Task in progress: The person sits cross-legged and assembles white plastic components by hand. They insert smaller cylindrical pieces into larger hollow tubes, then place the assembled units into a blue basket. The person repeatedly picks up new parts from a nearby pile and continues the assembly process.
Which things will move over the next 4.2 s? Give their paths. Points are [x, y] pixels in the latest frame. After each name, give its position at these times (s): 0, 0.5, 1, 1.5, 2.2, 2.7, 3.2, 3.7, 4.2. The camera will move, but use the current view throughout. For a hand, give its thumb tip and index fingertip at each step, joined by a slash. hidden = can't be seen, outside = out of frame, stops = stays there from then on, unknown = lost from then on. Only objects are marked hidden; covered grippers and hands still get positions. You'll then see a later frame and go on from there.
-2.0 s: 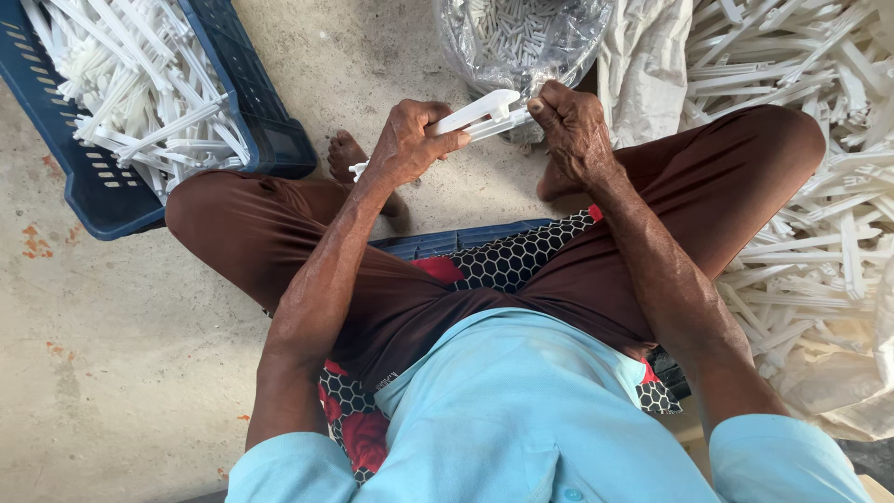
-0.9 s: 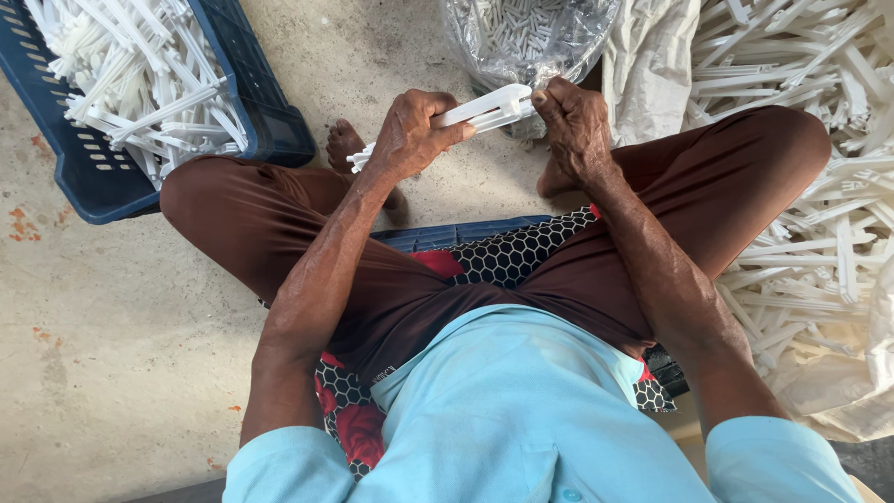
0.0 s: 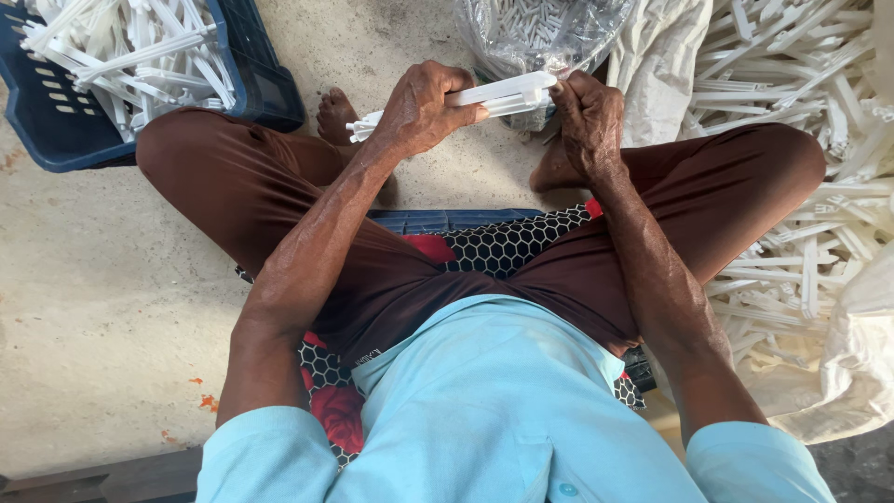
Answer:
long white plastic tube: [468, 95] [461, 96] hidden hidden hidden hidden hidden hidden outside
long white slotted plastic tube: [468, 112] [461, 105] hidden hidden outside outside outside outside [473, 65]
handful of small white plastic pins: hidden hidden hidden hidden hidden [558, 48] [578, 50] [636, 7] [658, 57]
left hand: [485, 114]/[477, 103] [480, 112]/[469, 102] outside outside outside outside outside outside [480, 70]/[477, 67]
right hand: [554, 81]/[559, 109] [551, 69]/[550, 104] [564, 56]/[562, 82] [566, 36]/[559, 41] [512, 74]/[502, 69] [558, 32]/[549, 36] [586, 23]/[574, 24] outside [661, 46]/[669, 41]

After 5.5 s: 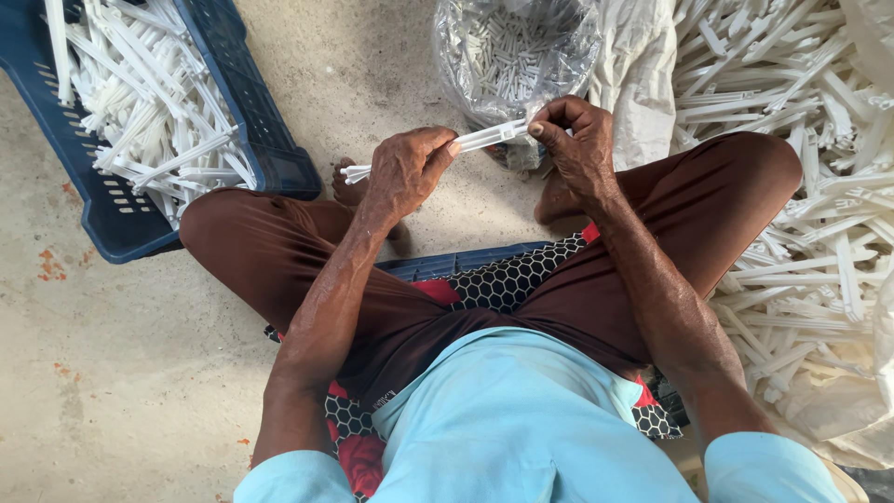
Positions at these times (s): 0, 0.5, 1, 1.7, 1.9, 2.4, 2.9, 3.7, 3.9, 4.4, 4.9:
right hand: [529, 127]/[536, 125] [535, 113]/[533, 139] [528, 122]/[532, 130] [531, 122]/[533, 141] [547, 114]/[542, 144] [565, 102]/[559, 128] [532, 127]/[538, 125] [529, 136]/[536, 133] [524, 133]/[534, 139] [528, 136]/[536, 139] [530, 139]/[534, 145]

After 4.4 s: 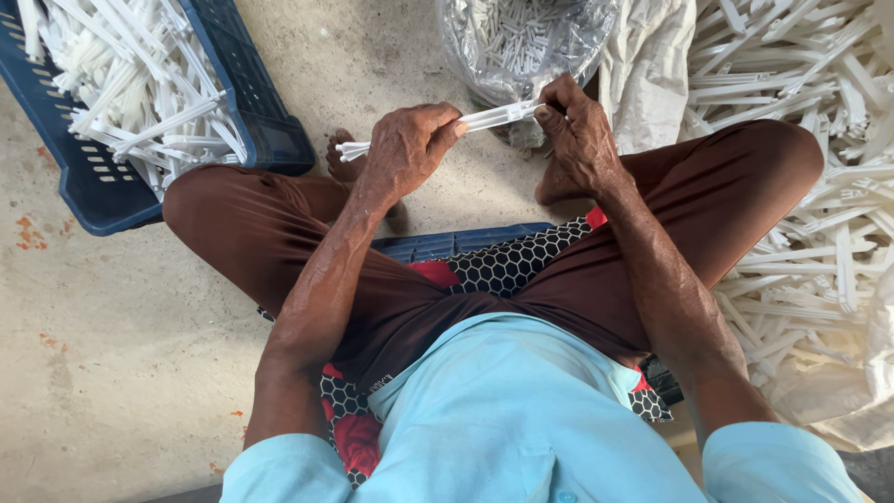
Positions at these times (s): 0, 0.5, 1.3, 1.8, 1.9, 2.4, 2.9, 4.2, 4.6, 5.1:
long white slotted plastic tube: [450, 127] [448, 128] [450, 131] [443, 131] [445, 131] [444, 130] [440, 130] [439, 133] [438, 135] [431, 133]
right hand: [537, 109]/[544, 112] [539, 111]/[541, 118] [534, 105]/[534, 129] [529, 106]/[534, 126] [532, 105]/[536, 126] [534, 103]/[535, 125] [533, 102]/[533, 132] [529, 100]/[534, 125] [528, 105]/[538, 115] [524, 101]/[535, 123]

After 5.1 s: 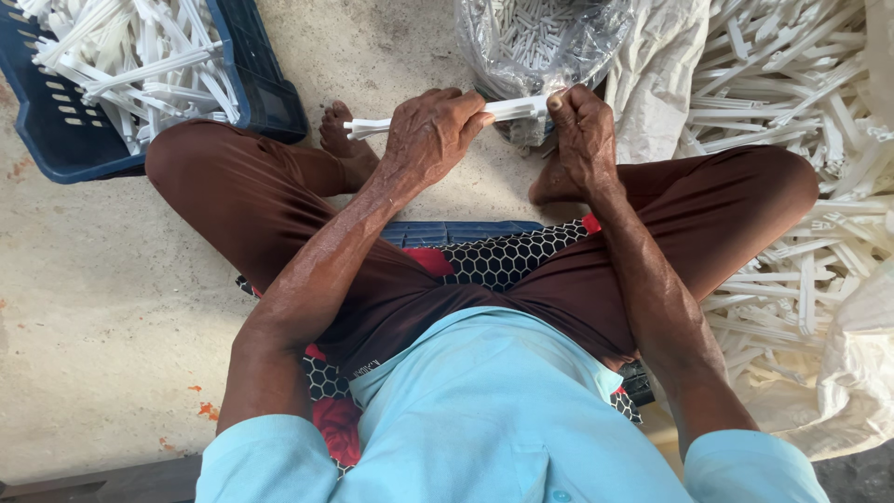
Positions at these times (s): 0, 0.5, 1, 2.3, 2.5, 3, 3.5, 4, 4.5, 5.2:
long white slotted plastic tube: [450, 116] [451, 114] [453, 113] [454, 111] [455, 114] [395, 73] outside hidden hidden hidden
left hand: [489, 119]/[471, 120] [491, 120]/[472, 115] [492, 117]/[476, 115] [492, 116]/[473, 110] [495, 120]/[476, 112] [417, 73]/[406, 76] outside outside [424, 5]/outside outside
right hand: [551, 97]/[555, 120] [557, 94]/[552, 124] [560, 93]/[550, 120] [561, 84]/[556, 112] [564, 82]/[553, 113] [612, 80]/[595, 109] [732, 67]/[690, 99] [750, 224]/[765, 229] [732, 208]/[736, 206] [752, 224]/[770, 227]

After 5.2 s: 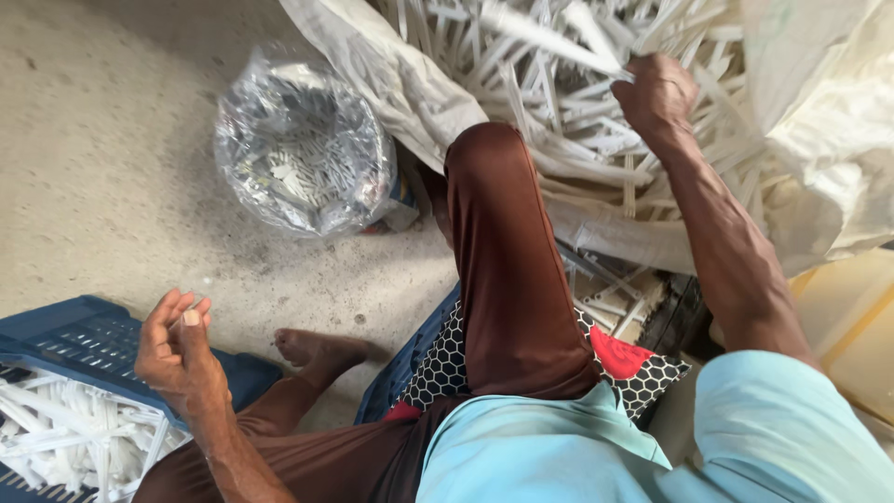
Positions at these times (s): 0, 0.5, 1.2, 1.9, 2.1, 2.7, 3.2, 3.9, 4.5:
handful of small white plastic pins: hidden hidden hidden [372, 405] [349, 452] [342, 397] [403, 277] [411, 265] [414, 261]
long white plastic tube with peg tip: [552, 41] [466, 159] [232, 401] [261, 491] [280, 481] [316, 450] [335, 363] [334, 335] [341, 333]
long white plastic tube with forked end: [598, 39] [476, 6] [277, 357] [268, 471] [286, 461] [333, 429] [362, 357] [358, 335] [363, 330]
left hand: [192, 306]/[176, 290] [292, 319]/[290, 239] [286, 403]/[257, 370] [281, 491]/[272, 470] [298, 482]/[290, 463] [334, 451]/[333, 439] [351, 375]/[352, 363] [348, 349]/[350, 338] [356, 338]/[353, 337]
right hand: [616, 82]/[633, 67] [494, 190]/[488, 182] [382, 393]/[402, 375] [343, 390]/[339, 392] [312, 437]/[318, 438] [316, 384]/[319, 381] [394, 283]/[390, 275] [402, 277]/[398, 271] [398, 266]/[412, 259]

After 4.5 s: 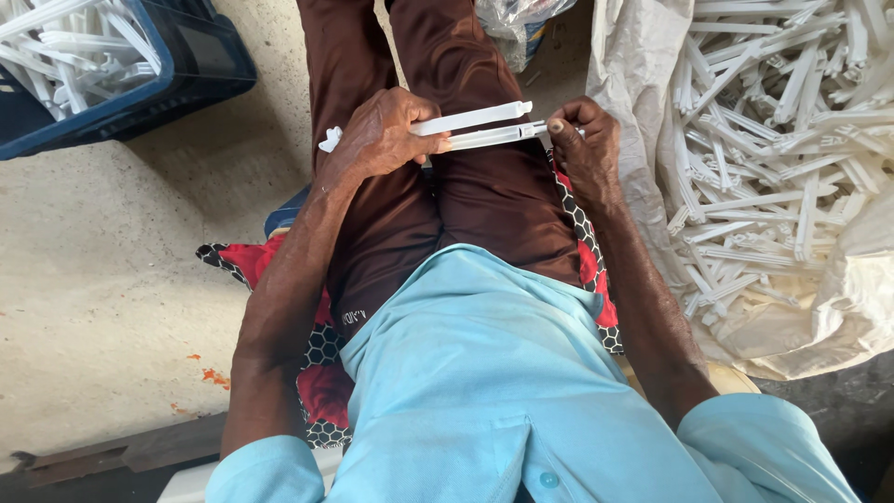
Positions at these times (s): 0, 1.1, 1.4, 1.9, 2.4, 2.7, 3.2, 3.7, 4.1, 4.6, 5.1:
handful of small white plastic pins: [562, 130] [538, 130] [541, 127] [533, 130] [534, 130] [537, 127] [541, 128] [538, 128] [539, 126] [541, 125] hidden
left hand: [449, 143]/[439, 140] [446, 149]/[435, 138] [446, 148]/[434, 137] [443, 149]/[430, 140] [445, 150]/[432, 141] [445, 149]/[430, 143] [446, 149]/[428, 144] [445, 149]/[414, 152] stops
right hand: [551, 119]/[553, 126] [542, 115]/[549, 140] [554, 117]/[549, 129] [544, 113]/[552, 149] [542, 116]/[549, 142] [550, 119]/[551, 141] [550, 120]/[553, 142] [549, 118]/[552, 139] [547, 111]/[549, 141] [546, 107]/[546, 131] [544, 110]/[550, 132]

